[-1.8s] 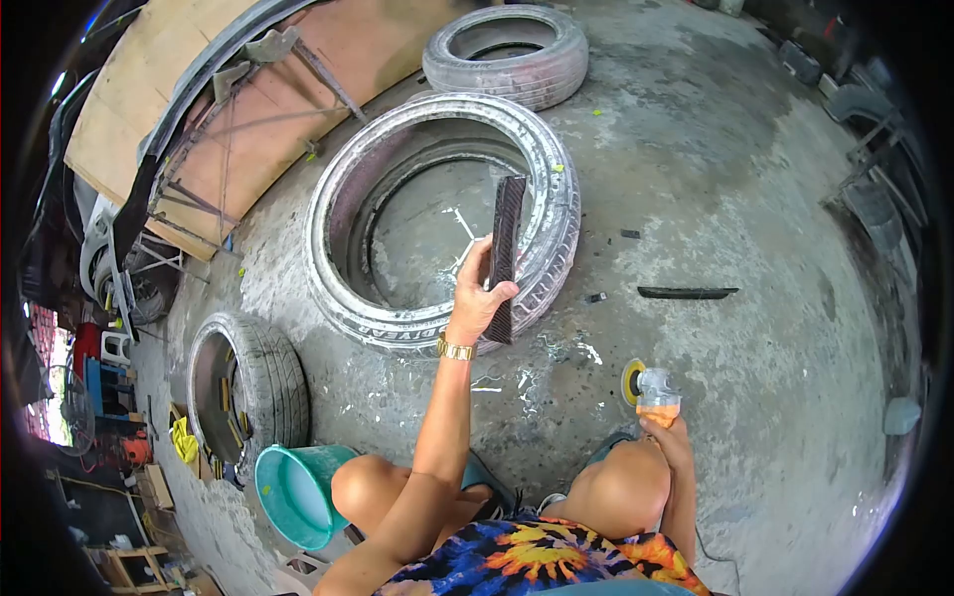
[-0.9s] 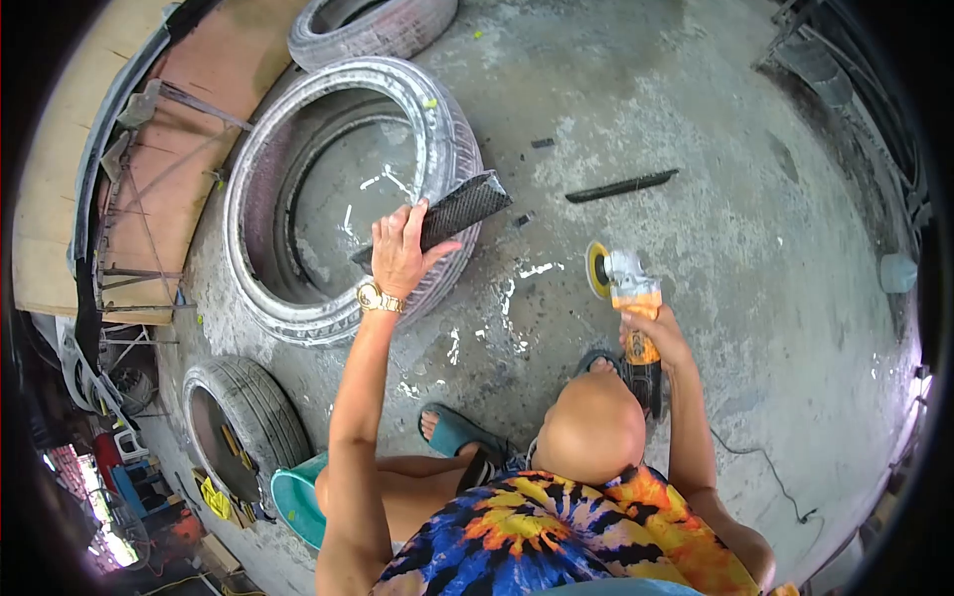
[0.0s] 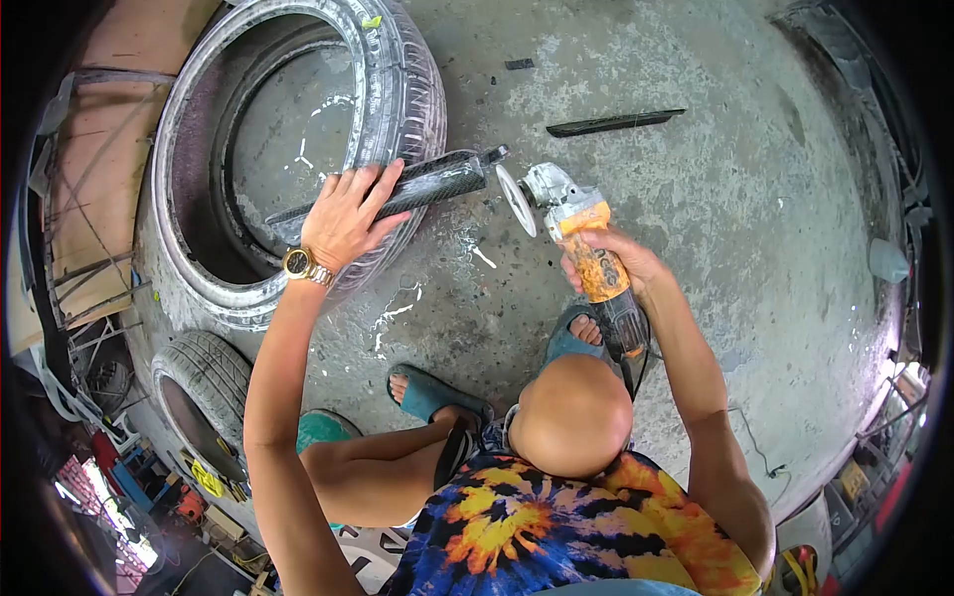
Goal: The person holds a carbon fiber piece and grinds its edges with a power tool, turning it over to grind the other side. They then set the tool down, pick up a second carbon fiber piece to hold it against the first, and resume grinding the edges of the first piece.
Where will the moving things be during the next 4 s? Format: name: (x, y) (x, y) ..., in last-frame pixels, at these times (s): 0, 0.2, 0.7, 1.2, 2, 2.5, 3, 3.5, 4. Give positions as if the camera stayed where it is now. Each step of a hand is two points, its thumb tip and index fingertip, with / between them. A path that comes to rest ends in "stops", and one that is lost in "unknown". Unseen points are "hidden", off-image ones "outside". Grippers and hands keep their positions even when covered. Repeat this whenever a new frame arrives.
orange angle grinder with yellow disc: (586, 243) (582, 241) (582, 247) (573, 224) (556, 183) stops
left hand: (403, 215)/(399, 157) (403, 216)/(400, 158) (402, 216)/(399, 158) (400, 218)/(396, 158) (395, 220)/(375, 154) stops
right hand: (582, 232)/(562, 238) (576, 232)/(556, 236) (575, 247)/(556, 244) (562, 219)/(548, 217) (538, 197)/(532, 177) (537, 202)/(534, 171) (532, 191)/(531, 167) (532, 192)/(529, 172) (535, 193)/(527, 180)

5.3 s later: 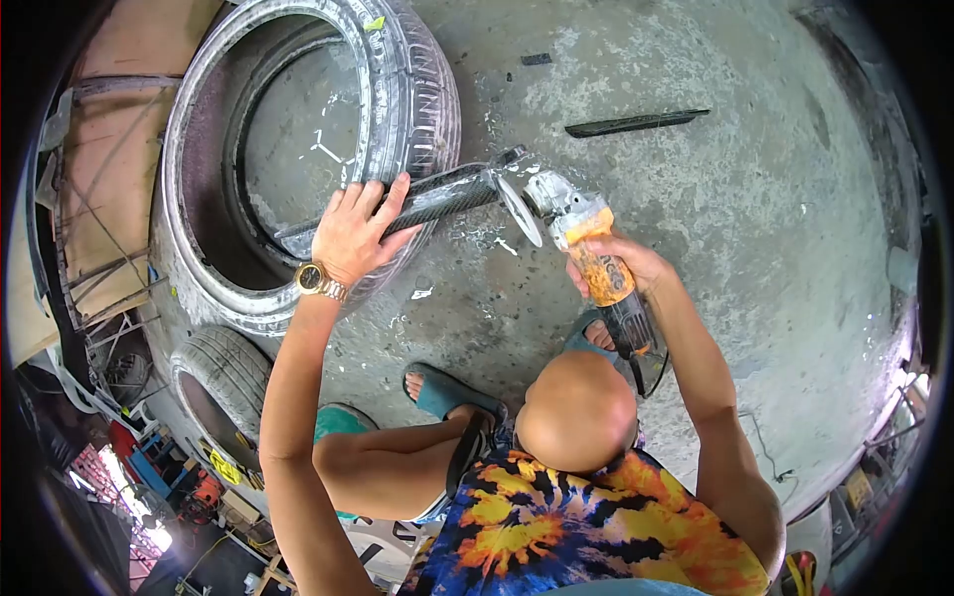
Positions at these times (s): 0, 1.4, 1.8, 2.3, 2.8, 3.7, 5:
long black carbon fiber trim piece: (402, 207) (396, 206) (392, 217) (368, 222) (366, 227) (360, 232) (222, 322)
orange angle grinder with yellow disc: (592, 246) (624, 286) (629, 286) (611, 283) (608, 277) (632, 274) (656, 251)
left hand: (413, 228)/(407, 171) (406, 233)/(388, 169) (405, 239)/(402, 183) (383, 248)/(364, 198) (396, 261)/(356, 188) (398, 245)/(369, 181) (238, 298)/(205, 282)
right hand: (588, 245)/(565, 242) (624, 274)/(601, 271) (628, 280)/(605, 277) (602, 274)/(586, 269) (607, 278)/(590, 276) (637, 270)/(609, 272) (661, 243)/(633, 239)

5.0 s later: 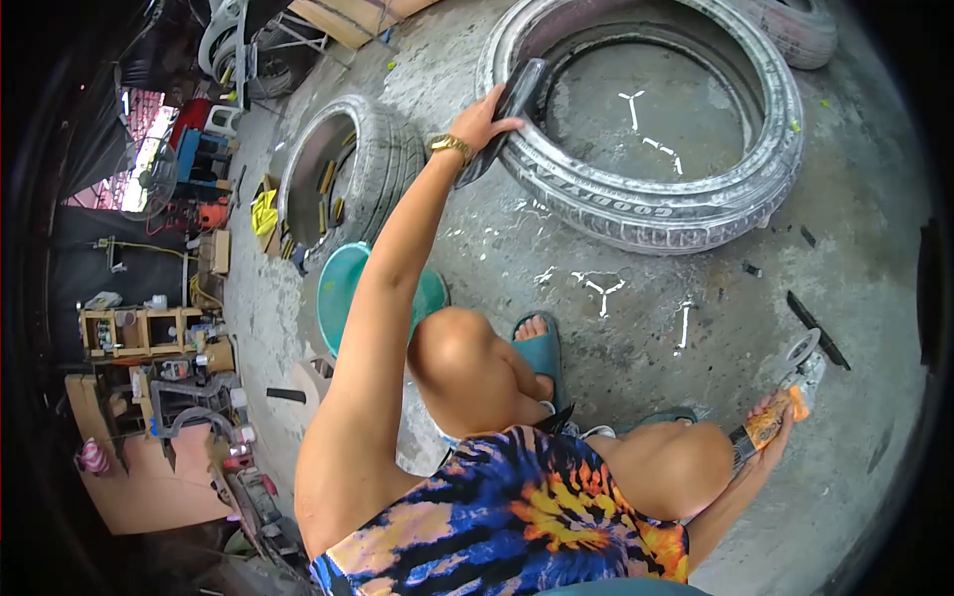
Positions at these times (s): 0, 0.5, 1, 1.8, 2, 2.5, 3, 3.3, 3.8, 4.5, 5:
long black carbon fiber trim piece: (818, 329) (818, 329) (818, 329) (803, 277) (827, 230) (773, 220) (708, 225) (703, 224) (699, 206) (709, 186) (708, 196)
orange angle grinder with yellow disc: (781, 408) (780, 422) (767, 400) (776, 453) (780, 434) (776, 430) (770, 441) (770, 434) (767, 428) (768, 420) (763, 408)
left hand: (523, 123)/(503, 84) (517, 104)/(489, 74) (631, 68)/(630, 30) (782, 266)/(782, 262) (789, 214)/(788, 207) (687, 200)/(705, 186) (633, 192)/(654, 186) (642, 201)/(650, 163) (634, 167)/(639, 122) (697, 133)/(694, 58) (730, 206)/(731, 141)
right hand: (789, 405)/(775, 389) (785, 421)/(771, 406) (776, 392)/(765, 383) (784, 449)/(773, 439) (786, 431)/(777, 421) (781, 422)/(774, 411) (774, 434)/(769, 424) (774, 426)/(769, 415) (771, 418)/(768, 409) (768, 411)/(766, 402) (756, 400)/(757, 392)

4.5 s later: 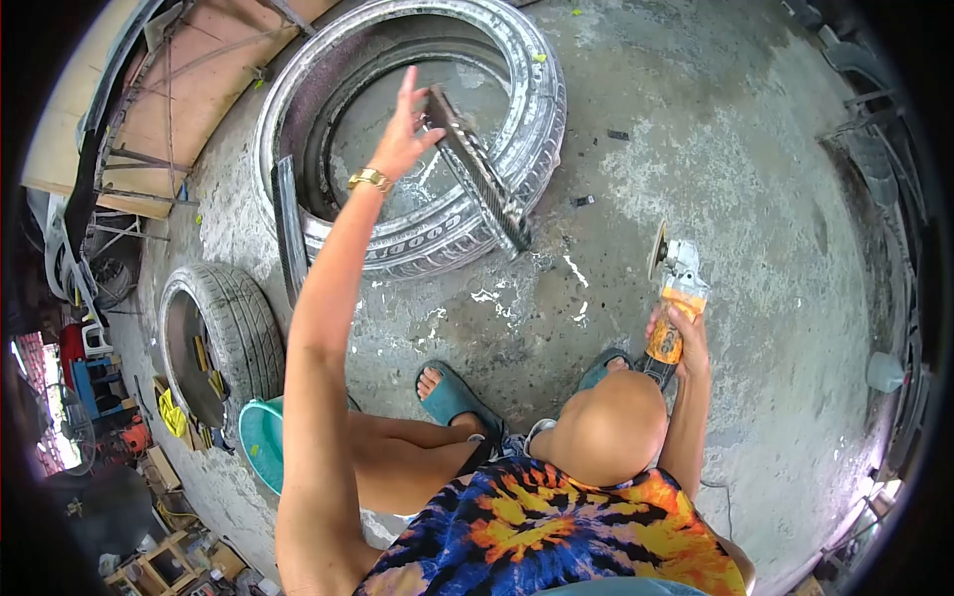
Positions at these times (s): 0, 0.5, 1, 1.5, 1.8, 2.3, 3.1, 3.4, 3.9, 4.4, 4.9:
long black carbon fiber trim piece: (477, 171) (484, 178) (503, 185) stops
orange angle grinder with yellow disc: (677, 311) (664, 305) (658, 211) (621, 202) (609, 200) (608, 201) (613, 205) (613, 202) (607, 203) (605, 204) (616, 198)
left hand: (446, 132)/(410, 69) (508, 172)/(481, 116) (475, 226)/(497, 167) (492, 226)/(492, 167) (491, 226)/(493, 168) (490, 226)/(495, 168) (488, 224)/(492, 169) stops
right hand: (669, 306)/(663, 298) (651, 306)/(649, 297) (633, 221)/(653, 197) (593, 203)/(621, 185) (581, 202)/(614, 184) (579, 206)/(610, 185) (581, 209)/(612, 189) (584, 206)/(618, 190) (578, 207)/(612, 192) (575, 210)/(610, 196) (585, 206)/(621, 191)

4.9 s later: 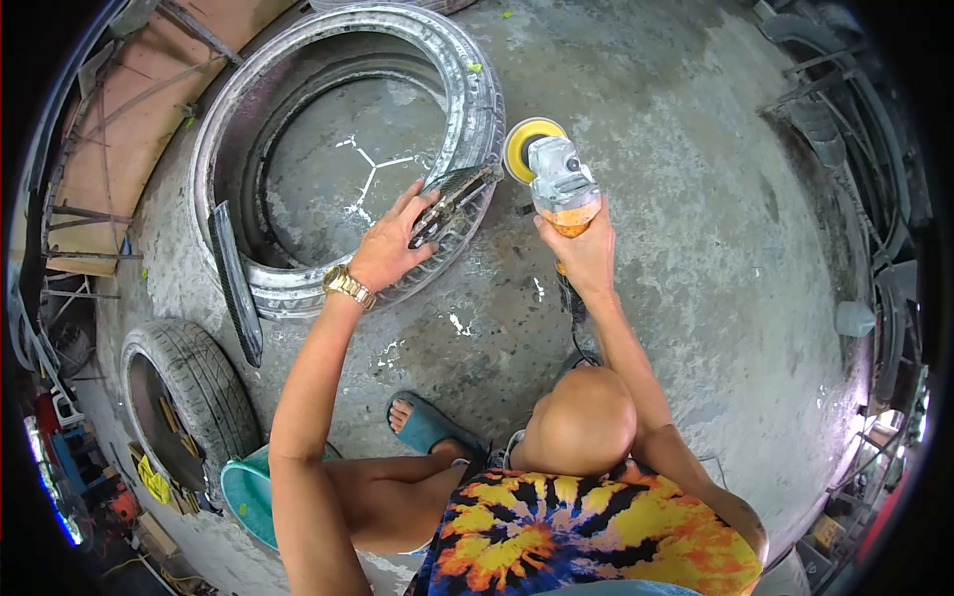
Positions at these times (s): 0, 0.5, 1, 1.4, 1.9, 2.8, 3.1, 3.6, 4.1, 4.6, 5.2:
orange angle grinder with yellow disc: (568, 207) (552, 209) (563, 206) (558, 210) (556, 209) (545, 209) (544, 213) (535, 220) stops
right hand: (537, 220)/(572, 199) (525, 224)/(561, 201) (531, 217)/(568, 199) (528, 221)/(565, 200) (525, 220)/(563, 199) (516, 222)/(556, 202) (514, 226)/(556, 207) (507, 236)/(542, 208) (505, 229)/(547, 208) stops

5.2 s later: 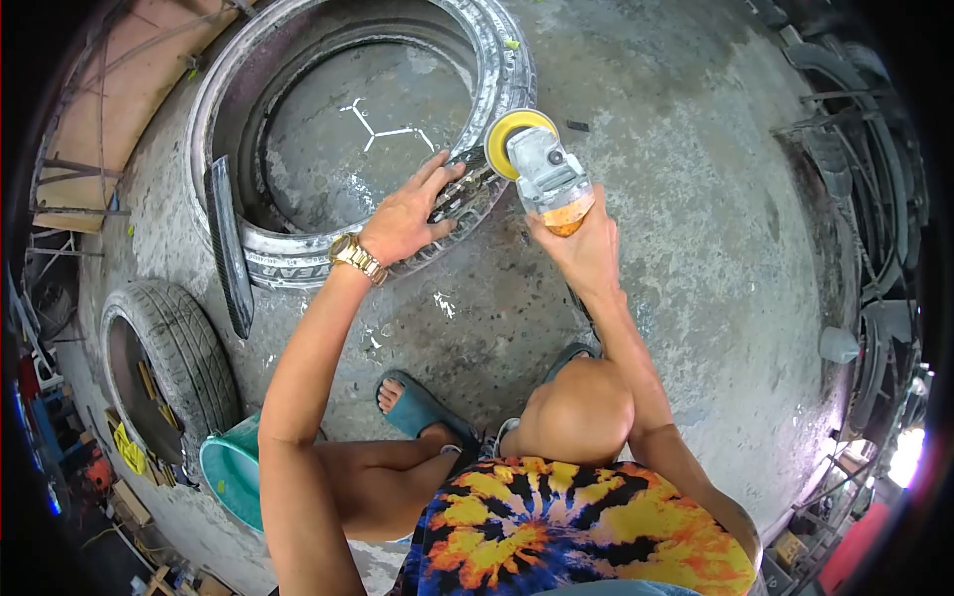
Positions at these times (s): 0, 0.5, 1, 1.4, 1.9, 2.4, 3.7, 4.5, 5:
orange angle grinder with yellow disc: (560, 204) (598, 197) (579, 198) (586, 193) (575, 199) (573, 198) (588, 218) (577, 255) (570, 240)
right hand: (529, 215)/(573, 197) (565, 205)/(605, 187) (549, 208)/(589, 191) (555, 204)/(594, 186) (544, 211)/(586, 192) (544, 210)/(587, 192) (560, 231)/(597, 210) (553, 272)/(587, 246) (545, 256)/(582, 232)

